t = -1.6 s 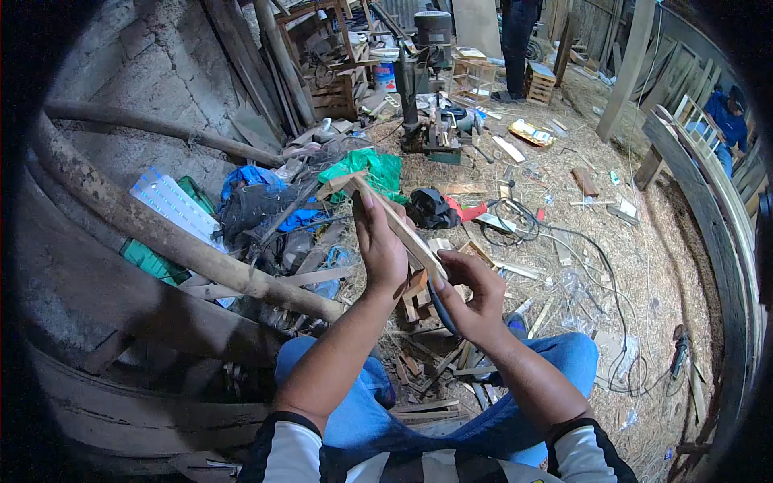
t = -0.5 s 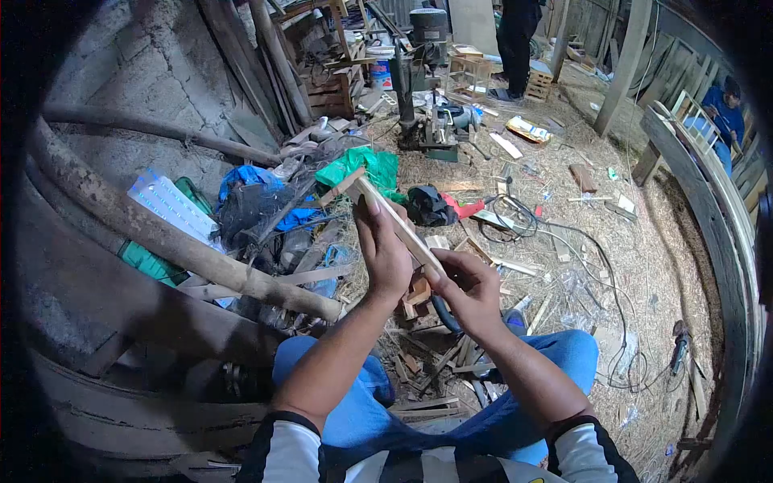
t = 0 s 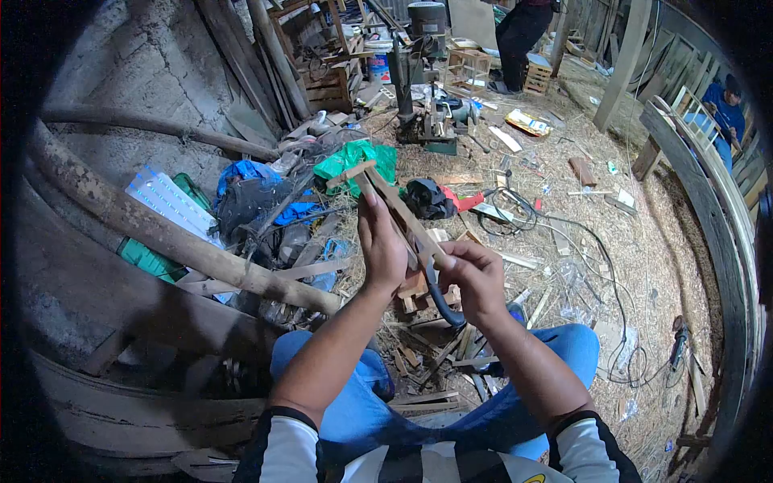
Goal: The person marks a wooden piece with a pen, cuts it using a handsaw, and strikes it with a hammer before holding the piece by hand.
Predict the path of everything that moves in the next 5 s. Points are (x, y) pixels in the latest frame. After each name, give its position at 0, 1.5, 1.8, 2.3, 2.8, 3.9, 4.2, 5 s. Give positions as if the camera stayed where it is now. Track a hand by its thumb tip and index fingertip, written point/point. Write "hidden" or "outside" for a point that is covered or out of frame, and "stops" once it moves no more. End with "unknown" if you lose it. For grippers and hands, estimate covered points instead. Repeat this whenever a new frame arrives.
short light wooden strip: (407, 217) (431, 231) (449, 285) (450, 322) (463, 307) (543, 219) (637, 266) hidden
left hand: (364, 193)/(388, 196) (345, 168)/(347, 169) (440, 281)/(433, 267) (438, 328)/(433, 316) (453, 314)/(452, 314) (533, 225)/(532, 234) (629, 260)/(620, 271) unknown
right hand: (443, 261)/(436, 250) (474, 255)/(463, 253) (463, 283)/(450, 281) (460, 314)/(447, 315) (492, 303)/(477, 292) (559, 214)/(563, 211) (651, 267)/(648, 263) unknown

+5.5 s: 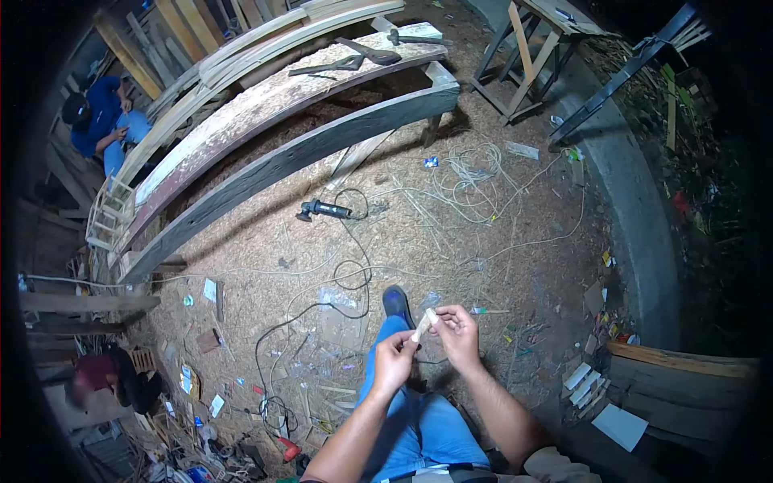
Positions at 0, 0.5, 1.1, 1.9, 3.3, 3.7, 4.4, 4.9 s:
short light wooden strip: (423, 326) (394, 170) (391, 174) (362, 442) outside outside outside outside
left hand: (416, 337)/(417, 335) (389, 177)/(396, 182) (393, 181)/(395, 183) (370, 448)/(370, 439) outside outside outside outside
right hand: (433, 319)/(437, 312) (432, 185)/(433, 178) (425, 160)/(422, 157) (365, 433)/(360, 428) outside outside outside (328, 481)/(327, 480)

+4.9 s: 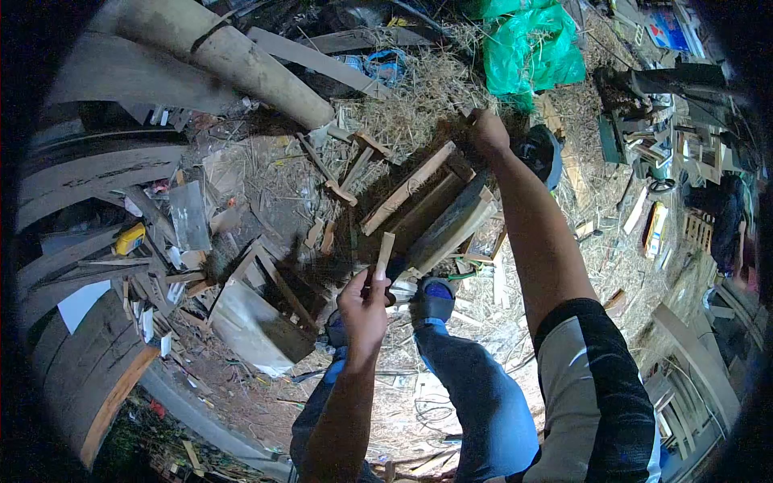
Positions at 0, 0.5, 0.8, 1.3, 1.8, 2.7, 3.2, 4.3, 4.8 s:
short light wooden strip: (383, 258) (373, 295) (351, 328) (263, 438) hidden hidden hidden hidden hidden
black pen: (469, 118) (482, 161) (496, 217) (511, 444) hidden hidden hidden hidden hidden
left hand: (380, 272)/(384, 274) (368, 315)/(375, 316) (345, 349)/(355, 351) (264, 463)/(285, 453) unknown
right hand: (466, 127)/(469, 122) (498, 222)/(508, 213) (452, 236)/(460, 229) (422, 424)/(445, 415) unknown

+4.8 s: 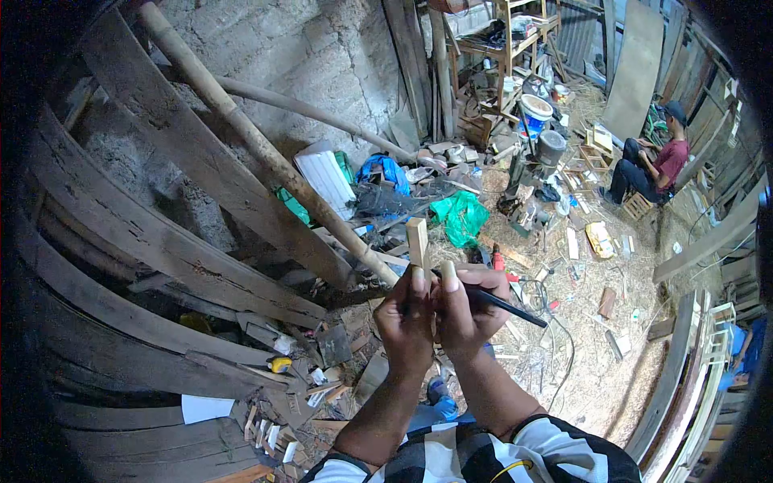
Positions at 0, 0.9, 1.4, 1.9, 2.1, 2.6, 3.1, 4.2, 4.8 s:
short light wooden strip: (418, 249) (434, 248) (428, 248) (426, 248) (426, 247) (426, 247) (422, 248) (413, 248) (410, 247)
black pen: (495, 301) (507, 302) (500, 303) (498, 300) (496, 300) (495, 298) (493, 295) (486, 293) (483, 290)
left hand: (417, 281)/(431, 270) (430, 280)/(446, 280) (422, 277)/(439, 274) (419, 273)/(439, 278) (419, 273)/(440, 280) (417, 271)/(440, 276) (415, 271)/(438, 276) (403, 272)/(425, 271) (401, 271)/(423, 277)
right hand: (449, 280)/(463, 274) (459, 276)/(470, 273) (454, 274)/(465, 274) (453, 270)/(462, 271) (453, 270)/(462, 271) (454, 269)/(461, 269) (453, 265)/(460, 268) (437, 267)/(445, 268) (437, 263)/(442, 266)

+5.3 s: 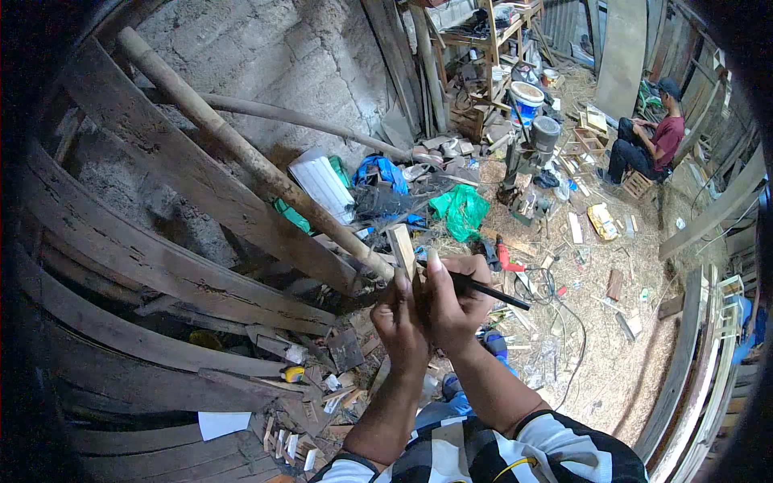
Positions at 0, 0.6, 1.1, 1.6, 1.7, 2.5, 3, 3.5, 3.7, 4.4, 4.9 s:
short light wooden strip: (403, 255) (393, 257) (401, 256) (403, 257) (403, 257) (400, 261) (400, 263) (405, 265) (405, 266) (414, 288) (442, 304)
black pen: (479, 287) (487, 290) (483, 295) (485, 293) (485, 293) (480, 290) (486, 293) (485, 293) (483, 293) (487, 261) (479, 296)
left hand: (395, 278)/(418, 276) (387, 278)/(403, 255) (399, 275)/(414, 262) (396, 278)/(419, 264) (398, 277)/(420, 263) (399, 287)/(415, 272) (395, 286)/(409, 278) (391, 278)/(418, 281) (394, 281)/(419, 282) (403, 284)/(419, 283) (450, 309)/(450, 314)
right hand: (435, 262)/(442, 270) (440, 263)/(448, 270) (431, 274)/(439, 274) (434, 274)/(439, 275) (433, 273)/(441, 274) (435, 269)/(440, 275) (442, 269)/(448, 275) (440, 273)/(446, 280) (435, 275)/(443, 281) (459, 269)/(463, 279) (471, 309)/(479, 311)

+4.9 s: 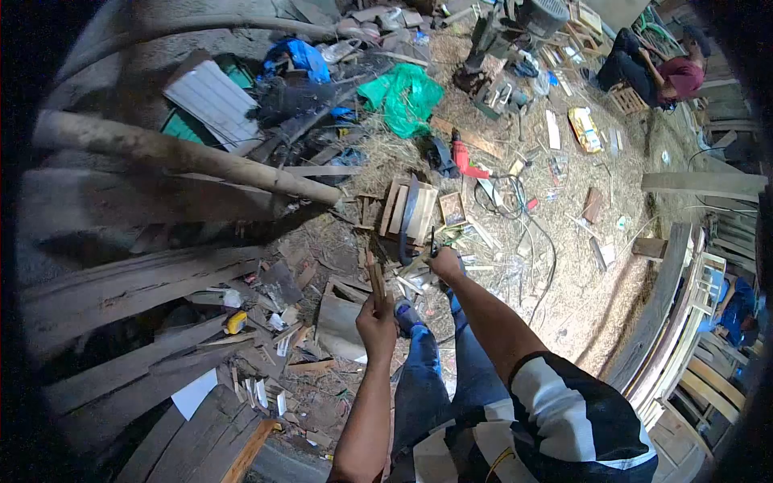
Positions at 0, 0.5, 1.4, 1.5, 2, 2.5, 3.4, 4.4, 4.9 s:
short light wooden strip: (377, 285) (412, 266) (551, 397) (572, 429) outside outside outside outside outside
black pen: (434, 240) (447, 216) hidden hidden hidden hidden hidden hidden hidden
left hand: (389, 295)/(391, 300) (420, 270)/(421, 274) (544, 408)/(535, 392) (566, 441)/(563, 426) outside outside outside outside outside
right hand: (422, 261)/(434, 261) (445, 229)/(455, 231) (581, 392)/(564, 379) (595, 425)/(583, 411) outside outside outside outside outside

